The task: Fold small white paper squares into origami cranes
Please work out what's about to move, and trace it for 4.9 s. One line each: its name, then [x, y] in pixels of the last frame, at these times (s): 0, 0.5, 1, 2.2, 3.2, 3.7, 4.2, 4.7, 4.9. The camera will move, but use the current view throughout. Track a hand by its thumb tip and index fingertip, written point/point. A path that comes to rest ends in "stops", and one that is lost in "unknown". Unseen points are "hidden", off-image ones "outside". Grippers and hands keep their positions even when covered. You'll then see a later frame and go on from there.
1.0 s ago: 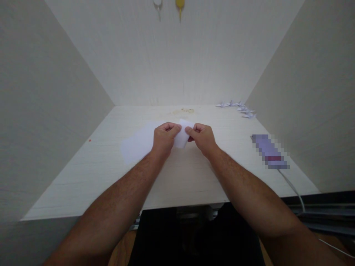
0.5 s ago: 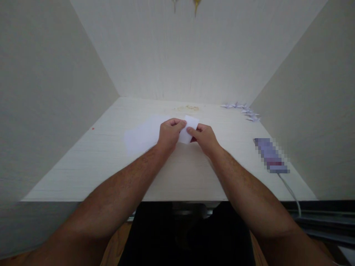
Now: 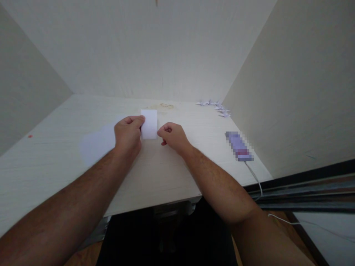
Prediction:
small folded white paper: [149, 124] [160, 127] [159, 142] [153, 146] [155, 147] [157, 138] [160, 137] stops
left hand: [146, 116]/[144, 120] [155, 121]/[154, 126] unknown
right hand: [156, 131]/[159, 133] [163, 124]/[165, 129] [160, 135]/[164, 140] [158, 141]/[155, 133] [161, 157]/[155, 157] [158, 135]/[163, 137] [163, 134]/[167, 136] stops

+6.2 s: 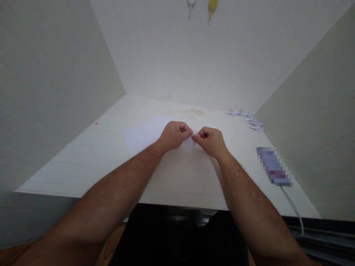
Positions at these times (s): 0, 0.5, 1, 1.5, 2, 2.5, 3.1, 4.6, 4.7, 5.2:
small folded white paper: [191, 141] [195, 134] [195, 135] [188, 130] [193, 136] [189, 140] [180, 128] [194, 136] [193, 136] [191, 139]
left hand: [191, 132]/[190, 135] [192, 127]/[190, 131] [192, 127]/[190, 131] [186, 123]/[186, 126] [189, 129]/[189, 133] [189, 130]/[188, 133] [180, 118]/[177, 123] [189, 134]/[191, 132] [190, 133]/[191, 132] [190, 135]/[190, 135]
right hand: [194, 136]/[198, 139] [194, 128]/[197, 131] [197, 128]/[198, 132] [191, 131]/[193, 134] [197, 131]/[198, 135] [191, 134]/[196, 143] [197, 131]/[199, 130] [199, 130]/[199, 134] [199, 131]/[198, 134] [197, 135]/[196, 138]

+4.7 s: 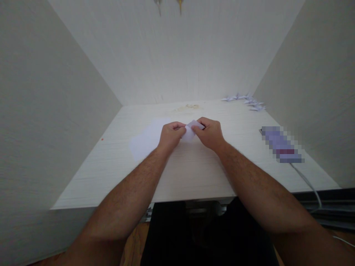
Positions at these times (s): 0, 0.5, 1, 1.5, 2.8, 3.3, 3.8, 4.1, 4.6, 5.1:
small folded white paper: [190, 132] [189, 135] [189, 137] [188, 137] [184, 135] [182, 135] [184, 135] [184, 135] [187, 132] [187, 133]
left hand: [186, 130]/[187, 129] [187, 131]/[187, 132] [186, 132]/[186, 134] [186, 133]/[184, 135] [183, 128]/[180, 130] [183, 129]/[179, 130] [187, 129]/[184, 124] [186, 128]/[185, 123] [186, 128]/[184, 122] [188, 130]/[187, 123]

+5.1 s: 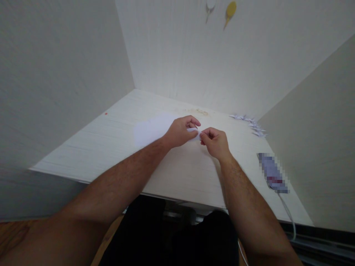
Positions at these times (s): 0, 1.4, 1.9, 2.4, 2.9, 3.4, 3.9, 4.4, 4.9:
left hand: [197, 133]/[198, 126] [194, 131]/[201, 124] [198, 134]/[196, 132] [194, 135]/[196, 136] [193, 135]/[195, 135] [194, 131]/[193, 131] [195, 129]/[193, 130] [196, 131]/[193, 130] [197, 135]/[195, 134]
right hand: [200, 134]/[200, 137] [204, 136]/[206, 139] [209, 126]/[200, 130] [201, 133]/[202, 137] [201, 134]/[197, 132] [202, 137]/[198, 133] [200, 136]/[196, 136] [199, 137]/[195, 137] [197, 135]/[198, 136]

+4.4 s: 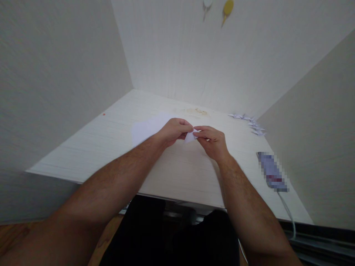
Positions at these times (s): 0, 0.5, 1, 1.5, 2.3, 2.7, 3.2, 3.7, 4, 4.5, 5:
small folded white paper: [191, 136] [191, 139] [190, 139] [191, 139] [196, 129] [197, 127] [198, 132] [199, 133] [199, 132] [201, 134] [202, 135]
left hand: [194, 130]/[191, 130] [195, 134]/[193, 134] [192, 133]/[191, 133] [192, 133]/[191, 132] [194, 129]/[193, 127] [199, 130]/[194, 131] [198, 134]/[197, 135] [199, 133]/[197, 135] [199, 132]/[197, 135] [198, 134]/[199, 138] [202, 134]/[199, 138]
right hand: [197, 136]/[193, 136] [195, 134]/[196, 135] [197, 136]/[198, 140] [198, 134]/[198, 136] [199, 131]/[201, 131] [201, 131]/[202, 130] [200, 130]/[201, 132] [202, 131]/[202, 132] [198, 131]/[202, 127] [197, 131]/[200, 132] [203, 125]/[204, 128]

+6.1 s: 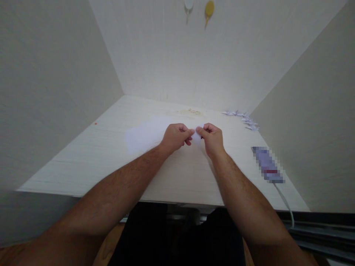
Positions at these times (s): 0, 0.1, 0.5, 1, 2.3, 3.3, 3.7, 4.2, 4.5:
small folded white paper: [196, 137] [196, 136] [192, 130] [191, 131] [195, 132] [191, 137] [188, 134] [194, 128] [191, 127]
left hand: [194, 131]/[190, 137] [194, 130]/[190, 136] [190, 127]/[190, 128] [194, 127]/[195, 126] [197, 133]/[196, 127] [191, 131]/[191, 130] [187, 126]/[187, 126] [191, 127]/[188, 125] [189, 127]/[185, 125]
right hand: [197, 128]/[203, 134] [197, 128]/[202, 133] [194, 130]/[194, 127] [191, 132]/[192, 129] [194, 132]/[196, 129] [195, 136]/[187, 133] [192, 135]/[190, 126] [192, 131]/[197, 124] [196, 127]/[199, 129]

